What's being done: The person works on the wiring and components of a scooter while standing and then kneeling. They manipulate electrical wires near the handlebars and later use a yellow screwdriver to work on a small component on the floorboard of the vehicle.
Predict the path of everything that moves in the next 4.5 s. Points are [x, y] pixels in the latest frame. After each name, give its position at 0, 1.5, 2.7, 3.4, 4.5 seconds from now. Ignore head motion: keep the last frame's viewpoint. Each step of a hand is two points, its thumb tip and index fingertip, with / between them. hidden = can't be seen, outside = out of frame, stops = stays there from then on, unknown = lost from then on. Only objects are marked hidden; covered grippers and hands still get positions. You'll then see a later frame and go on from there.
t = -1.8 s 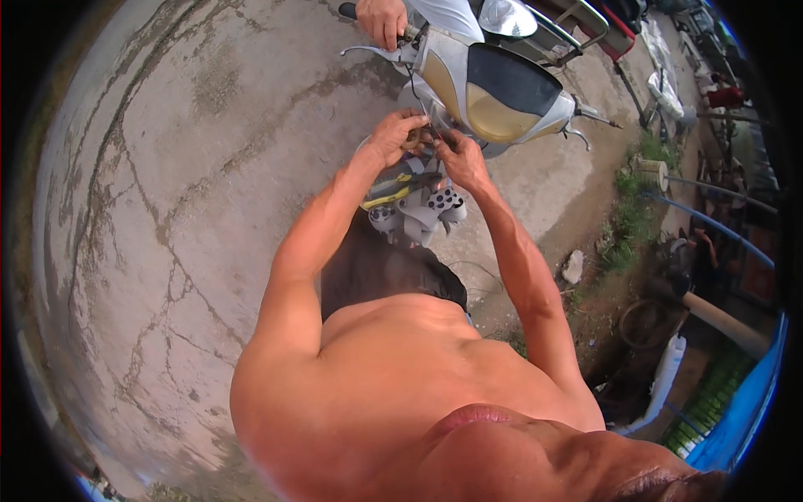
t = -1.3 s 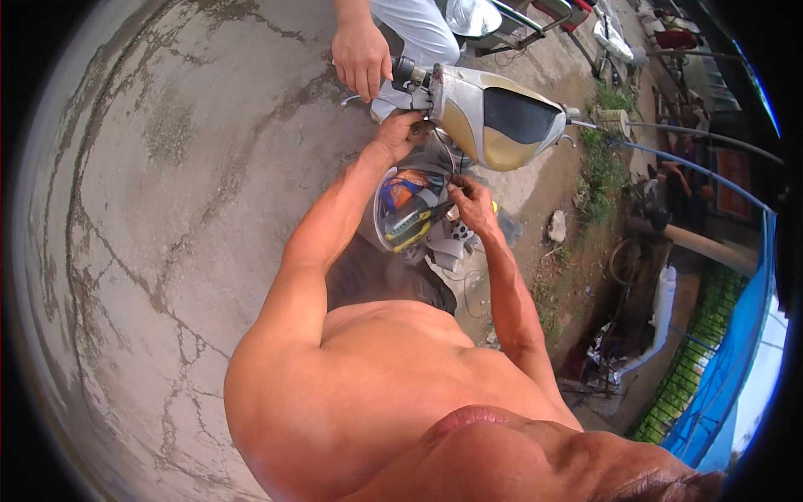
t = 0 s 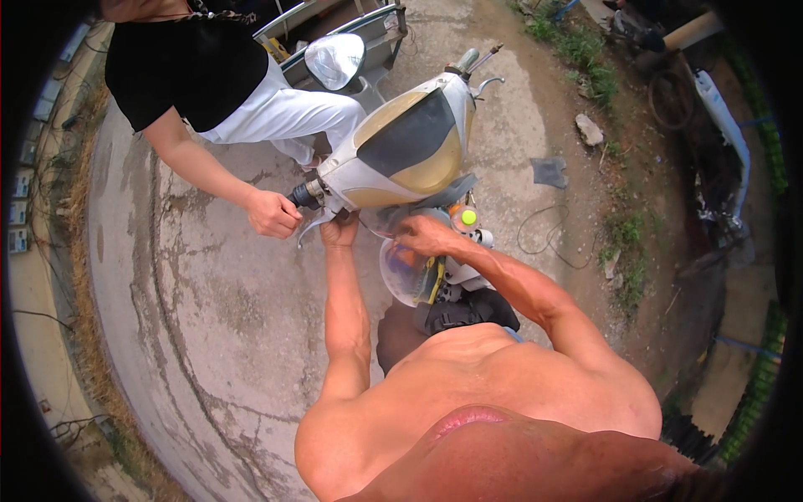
thin scooter electrical wires: [374, 230] [384, 206] [377, 219] [377, 213] [394, 212]
left hand: [323, 203]/[331, 186] [360, 201]/[363, 199] [349, 202]/[353, 203] [348, 191]/[350, 186] [354, 200]/[355, 192]
right hand: [401, 241]/[398, 234] [415, 219]/[414, 205] [379, 232]/[377, 231] [389, 198]/[385, 201] [405, 195]/[397, 198]

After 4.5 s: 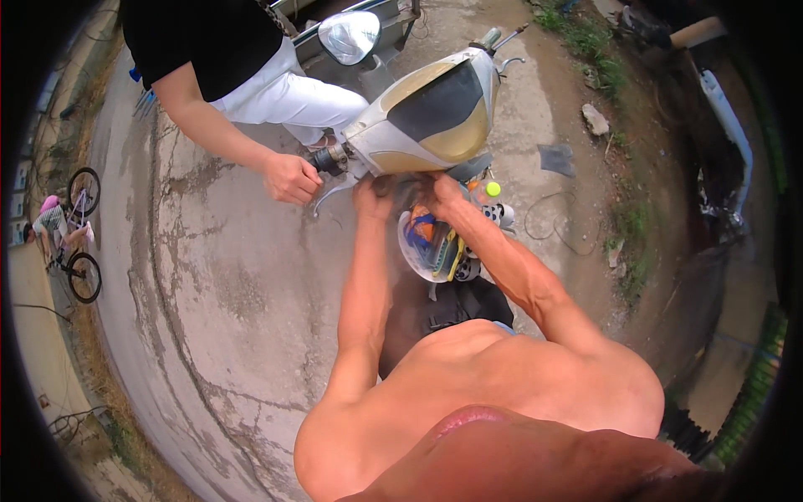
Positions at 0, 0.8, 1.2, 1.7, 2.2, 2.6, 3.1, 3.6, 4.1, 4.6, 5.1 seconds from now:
roll of black electrical tape: hidden [372, 189] [388, 203] [398, 220] [378, 232] [382, 236] [383, 258] [505, 257] [541, 265] [441, 253] [511, 306]
thin scooter electrical wires: [406, 183] [397, 180] [392, 187] [386, 178] [386, 178] [386, 178] [386, 178] [386, 178] [386, 178] [400, 178] [400, 176]
left hand: [363, 173]/[364, 165] [361, 172]/[364, 166] [373, 185]/[377, 179] [385, 219]/[388, 211] [389, 241]/[373, 221] [394, 245]/[373, 224] [394, 267]/[376, 244] [383, 270]/[381, 260] [355, 187]/[360, 183] [395, 177]/[399, 177] [385, 173]/[395, 167]
right hand: [416, 168]/[407, 170] [411, 169]/[405, 172] [404, 194]/[399, 199] [401, 211]/[396, 215] [388, 217]/[381, 219] [388, 222]/[385, 224] [390, 247]/[386, 254] [516, 237]/[499, 246] [550, 242]/[531, 253] [441, 228]/[430, 234] [517, 285]/[506, 289]

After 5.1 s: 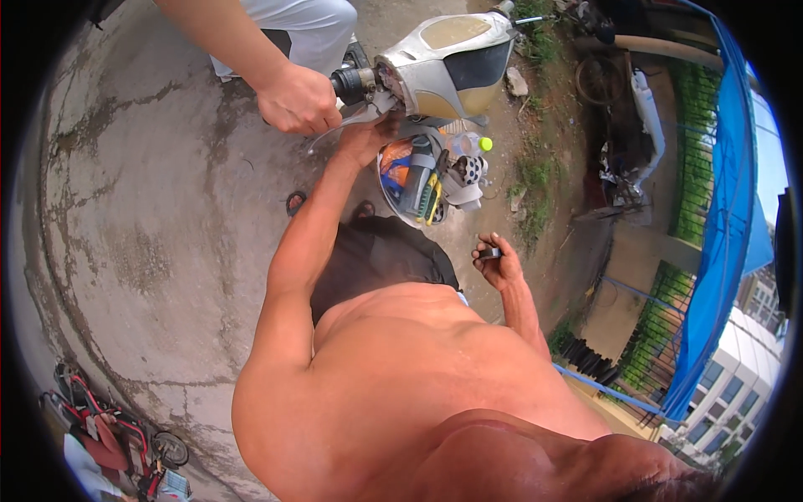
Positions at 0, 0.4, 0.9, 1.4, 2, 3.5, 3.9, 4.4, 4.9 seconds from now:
roll of black electrical tape: [488, 252] [488, 278] [507, 273] [499, 269] [499, 260] [487, 272] [479, 287] [500, 283] [523, 258]
thin scooter electrical wires: [409, 119] [408, 125] [382, 114] [386, 113] [396, 122] [389, 122] [383, 122] hidden hidden
left hand: [386, 112]/[392, 107] [397, 130]/[395, 119] [385, 119]/[376, 114] [379, 115]/[380, 115] [391, 121]/[383, 123] [378, 118]/[372, 125] [366, 115]/[364, 113] [342, 166]/[331, 167] [325, 256]/[317, 258]
right hand: [494, 234]/[482, 237] [492, 262]/[484, 265] [512, 261]/[506, 265] [505, 258]/[499, 262] [503, 248]/[497, 252] [493, 261]/[487, 263] [488, 277]/[483, 279] [509, 275]/[505, 276] [532, 249]/[528, 250]

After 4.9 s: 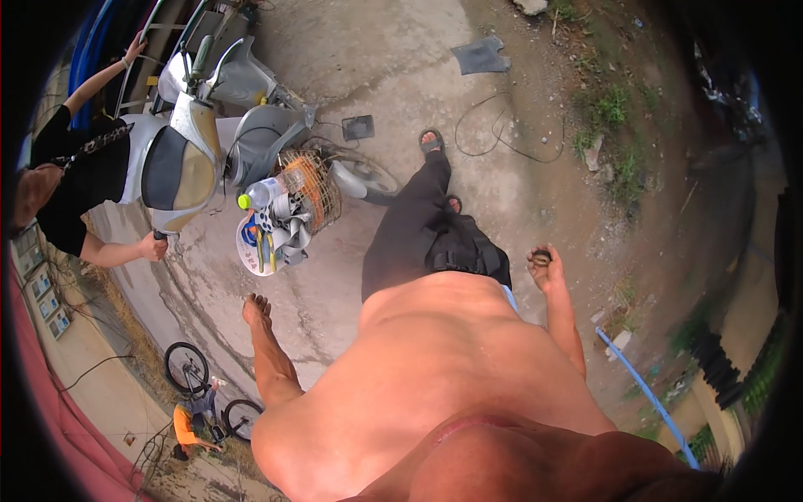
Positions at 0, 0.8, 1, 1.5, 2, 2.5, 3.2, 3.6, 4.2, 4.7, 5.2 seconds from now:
roll of black electrical tape: [541, 257] [549, 71] [500, 12] hidden hidden hidden [348, 69] stops
yellow screwdriver: [262, 100] [262, 100] [262, 100] [262, 100] [262, 100] [262, 100] [262, 100] [262, 100] [264, 119] [259, 110] [262, 103]
dark gray rectangular cover panel: [358, 128] [358, 128] [358, 128] [358, 128] [358, 128] [358, 128] [358, 128] [358, 128] [364, 132] [307, 97] [284, 125]
left hand: [253, 292]/[256, 292] [369, 195]/[374, 198] [373, 170]/[372, 168] [386, 52]/[384, 55] [373, 41]/[373, 41] outside [342, 79]/[343, 83] [351, 94]/[353, 102] [373, 122]/[371, 132] [319, 109]/[309, 115] [282, 138]/[278, 142]
right hand: [548, 244]/[540, 247] [532, 45]/[530, 52] outside/[481, 3] outside/[412, 3] outside outside [340, 55]/[341, 58] [273, 109]/[267, 116] [271, 113]/[265, 119] [266, 110]/[260, 115] [270, 105]/[262, 109]

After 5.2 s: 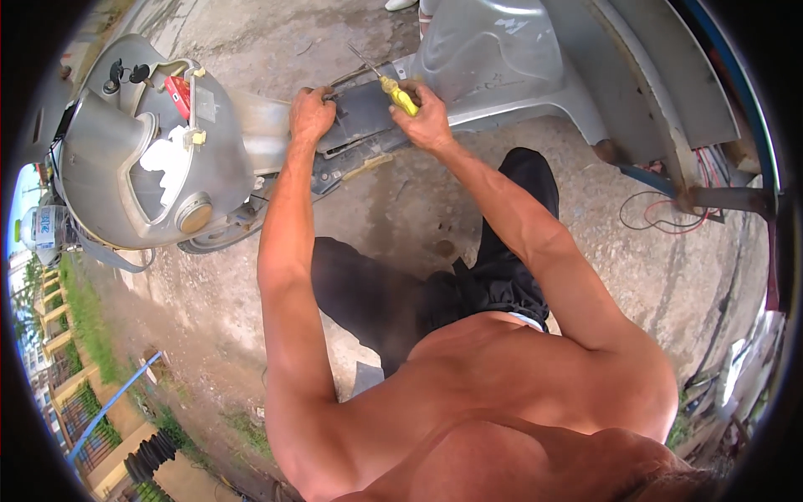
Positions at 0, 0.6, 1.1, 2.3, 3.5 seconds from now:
yellow screwdriver: [398, 94] [416, 90] [396, 97] [395, 111] [417, 92]
dark gray rectangular cover panel: [359, 113] [373, 112] [368, 111] [357, 143] [368, 85]
left hand: [329, 104]/[333, 92] [360, 110]/[346, 95] [363, 113]/[340, 95] [330, 152]/[323, 149] [369, 115]/[369, 102]
right hand: [390, 107]/[400, 84] [401, 101]/[402, 97] [392, 107]/[399, 97] [400, 124]/[403, 112] [400, 105]/[409, 99]

